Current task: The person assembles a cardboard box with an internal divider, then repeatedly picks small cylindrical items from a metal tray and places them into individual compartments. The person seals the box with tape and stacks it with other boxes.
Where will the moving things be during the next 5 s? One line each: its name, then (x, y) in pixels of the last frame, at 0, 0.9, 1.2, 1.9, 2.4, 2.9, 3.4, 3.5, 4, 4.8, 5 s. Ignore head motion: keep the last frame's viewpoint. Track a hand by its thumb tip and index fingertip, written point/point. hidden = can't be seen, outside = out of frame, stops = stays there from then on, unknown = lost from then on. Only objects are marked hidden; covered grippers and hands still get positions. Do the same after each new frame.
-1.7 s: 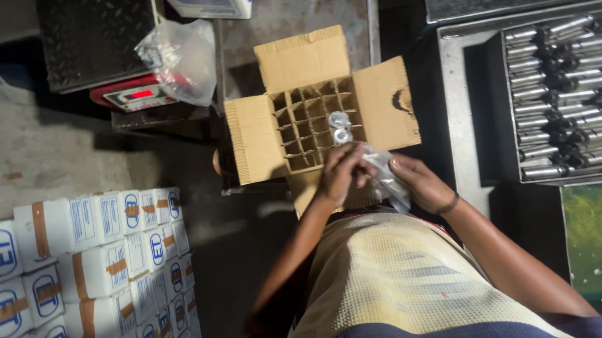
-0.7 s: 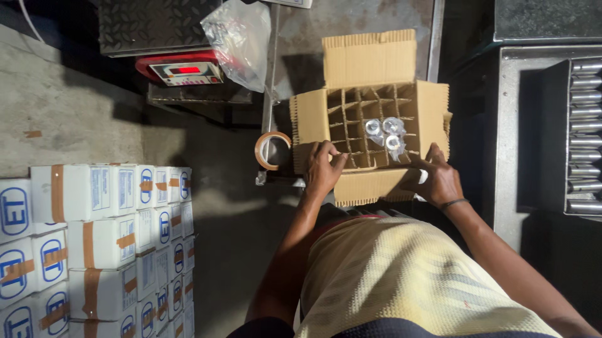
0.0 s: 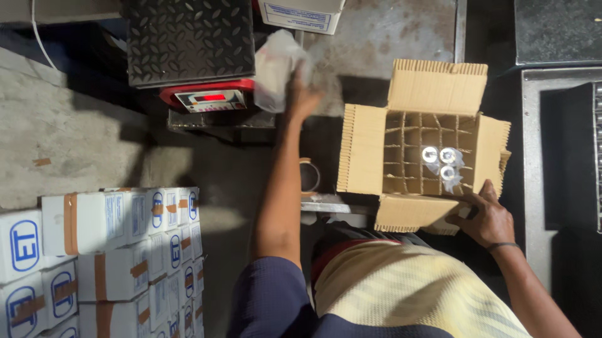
brown cardboard box with dividers: (429, 154) (434, 170) (434, 173) (438, 176) (442, 175) (443, 173) (443, 175) (443, 175) (434, 162) (433, 151) (433, 151)
large translucent plastic bag: (280, 70) (281, 85) (277, 84) (280, 82) (285, 88) (284, 85) (283, 83) (282, 83) (285, 76) (291, 87) (291, 87)
white stack of small plastic bags: hidden hidden hidden hidden hidden hidden hidden hidden (307, 124) (446, 232) (454, 235)
left hand: (320, 91)/(303, 61) (289, 59)/(284, 54) (278, 60)/(273, 55) (280, 57)/(272, 52) (278, 58)/(269, 53) (283, 55)/(273, 51) (287, 58)/(276, 54) (283, 59)/(272, 55) (310, 117)/(298, 118) (425, 230)/(428, 192) (426, 240)/(434, 205)
right hand: (449, 219)/(461, 193) (454, 233)/(467, 206) (455, 234)/(466, 211) (457, 237)/(469, 215) (460, 238)/(474, 219) (459, 236)/(474, 216) (458, 235)/(472, 214) (458, 235)/(472, 213) (450, 220)/(463, 193) (476, 230)/(461, 204) (492, 233)/(469, 202)

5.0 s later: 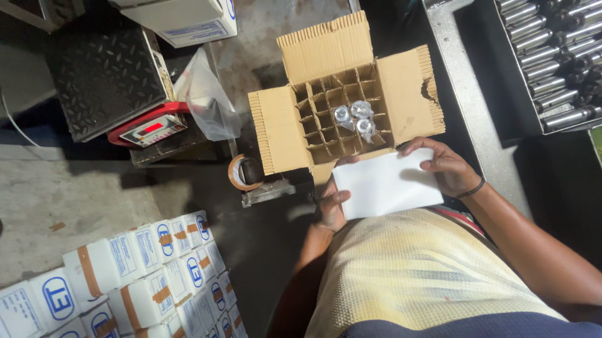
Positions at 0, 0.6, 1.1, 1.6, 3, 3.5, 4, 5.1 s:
white stack of small plastic bags: (388, 184) (378, 141) (368, 154) (386, 110) (383, 129) (354, 130) (375, 127) (322, 171)
steel cylinder: hidden hidden hidden hidden hidden outside (458, 133) (336, 101)
small clear plastic bag: hidden hidden hidden hidden (407, 141) (379, 126) (397, 127) (336, 101)
left hand: (357, 197)/(361, 161) (336, 155)/(343, 133) (368, 161)/(359, 147) (313, 126)/(317, 120) (395, 135)/(390, 131) (371, 127)/(362, 128) (387, 127)/(380, 124) (324, 150)/(329, 142)
right hand: (421, 171)/(399, 148) (401, 155)/(394, 150) (392, 150)/(380, 140) (424, 114)/(428, 106) (434, 138)/(437, 108) (559, 87)/(598, 66) (487, 125)/(475, 123) (355, 129)/(357, 126)

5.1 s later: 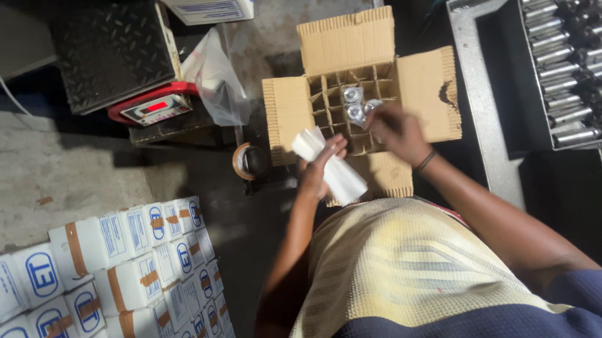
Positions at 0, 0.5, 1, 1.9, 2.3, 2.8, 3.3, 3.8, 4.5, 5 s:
white stack of small plastic bags: (329, 166) (365, 135) (373, 119) (366, 132) (392, 132) (325, 170) (339, 162) (343, 125) (328, 109) (337, 113)
steel cylinder: hidden hidden hidden (592, 91) (445, 141) (419, 144) (361, 146) hidden hidden hidden
small clear plastic bag: hidden (425, 152) (396, 128) (403, 120) (422, 122) (397, 134) (361, 146) hidden hidden hidden
left hand: (334, 145)/(339, 138) (383, 132)/(382, 133) (395, 126)/(388, 130) (385, 131)/(379, 131) (410, 133)/(408, 132) (343, 143)/(341, 139) (340, 138)/(342, 134) (364, 120)/(356, 119) (322, 78)/(321, 85) (363, 115)/(362, 112)
right hand: (368, 127)/(369, 123) (428, 131)/(427, 142) (459, 127)/(465, 110) (583, 98)/outside (467, 151)/(462, 150) (417, 153)/(423, 133) (367, 161)/(365, 149) (363, 134)/(373, 125) (345, 115)/(337, 129) (359, 139)/(363, 142)

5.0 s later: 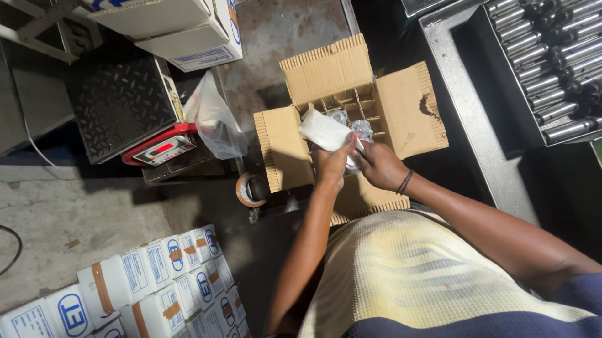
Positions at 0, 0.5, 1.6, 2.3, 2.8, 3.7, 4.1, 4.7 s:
white stack of small plastic bags: (329, 134) (341, 143) (410, 139) (380, 145) (407, 152) (357, 179) (383, 168) (377, 151)
steel cylinder: hidden hidden hidden (580, 87) (417, 148) hidden hidden hidden
small clear plastic bag: hidden hidden (420, 155) (405, 135) (396, 148) hidden hidden hidden
small clear plastic bag: hidden hidden hidden hidden hidden (368, 151) (410, 169) (402, 151)
left hand: (354, 134)/(353, 131) (281, 104)/(295, 102) (418, 144)/(414, 142) (396, 145)/(387, 142) (411, 149)/(411, 142) (348, 156)/(356, 149) (406, 158)/(401, 157) (393, 147)/(385, 146)
right hand: (353, 157)/(358, 159) (365, 164)/(365, 166) (435, 161)/(435, 140) (563, 86)/(593, 87) (419, 146)/(411, 132) (380, 143)/(380, 146) (416, 165)/(412, 138) (563, 83)/(574, 82)

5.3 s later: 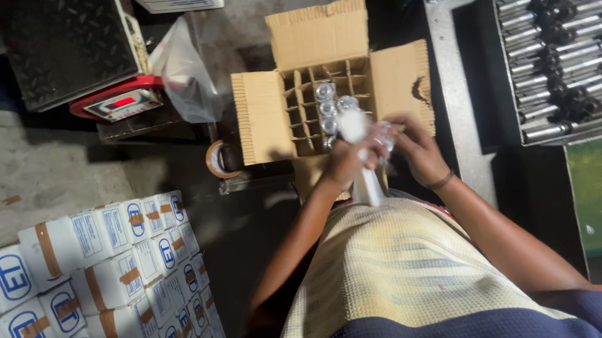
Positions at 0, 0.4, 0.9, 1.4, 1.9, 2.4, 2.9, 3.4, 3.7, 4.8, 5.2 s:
white stack of small plastic bags: (359, 150) (307, 172) (344, 157) (364, 123) (360, 132) (393, 145) (297, 182) (325, 153) (362, 150) (396, 154) (297, 176)
steel cylinder: (383, 139) (370, 72) (342, 91) stops
steel cylinder: hidden hidden hidden hidden (557, 99) (388, 132) (318, 131) (315, 132) stops
steel cylinder: hidden hidden hidden hidden hidden hidden hidden hidden hidden (393, 139) (340, 116)
small clear plastic bag: (379, 139) (357, 63) (342, 91) stops
small clear plastic bag: hidden hidden (355, 126) (392, 127) (383, 132) (364, 133) (307, 129) (311, 132) stops
small clear plastic bag: hidden hidden hidden hidden hidden hidden hidden (367, 136) (384, 168) (361, 141) (322, 105)
left hand: (375, 135)/(381, 133) (313, 144)/(313, 143) (337, 133)/(341, 124) (370, 135)/(363, 130) (377, 131)/(369, 129) (396, 142)/(393, 150) (294, 154)/(303, 158) (338, 132)/(341, 133) (381, 146)/(376, 142) (392, 147)/(391, 137) (297, 147)/(304, 147)
right hand: (390, 139)/(381, 127) (364, 87)/(373, 69) (364, 129)/(367, 132) (434, 135)/(454, 105) (554, 97)/(568, 90) (396, 137)/(392, 123) (333, 134)/(336, 125) (374, 122)/(373, 128) (388, 157)/(387, 127) (395, 144)/(393, 128) (341, 130)/(346, 105)

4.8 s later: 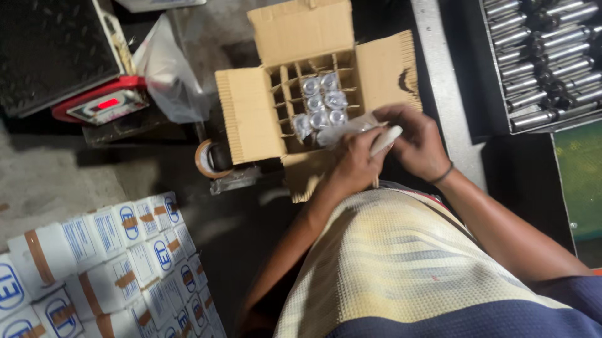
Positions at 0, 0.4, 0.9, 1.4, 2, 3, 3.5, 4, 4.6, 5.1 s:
white stack of small plastic bags: (385, 142) (288, 169) (317, 154) (363, 127) (350, 138) (349, 129) (311, 157) (290, 172) (343, 123) (326, 131)
steel cylinder: (381, 128) (326, 105) (296, 105) (296, 105) (296, 105) (296, 105) (296, 105) (296, 105) hidden hidden
steel cylinder: hidden hidden hidden hidden (557, 72) (463, 101) (355, 166) (299, 85) hidden hidden
small clear plastic bag: (350, 131) (308, 95) (296, 105) (296, 105) (296, 105) (296, 105) (296, 105) (296, 105) hidden hidden
small clear plastic bag: hidden hidden (328, 132) (391, 140) (372, 131) (377, 123) (362, 164) (299, 85) hidden hidden
small clear plastic bag: hidden hidden hidden hidden hidden hidden hidden hidden (354, 139) (354, 126)
left hand: (380, 136)/(380, 126) (287, 140)/(294, 140) (312, 136)/(316, 124) (376, 132)/(372, 133) (365, 133)/(358, 135) (361, 128)/(355, 123) (315, 130)/(321, 132) (286, 154)/(292, 151) (355, 125)/(348, 122) (343, 130)/(333, 130)
right hand: (383, 133)/(381, 117) (328, 120)/(332, 94) (334, 139)/(338, 130) (402, 143)/(407, 109) (526, 80)/(581, 62) (484, 105)/(473, 120) (367, 144)/(355, 129) (321, 76)/(321, 72) (373, 143)/(373, 122) (538, 58)/(564, 37)

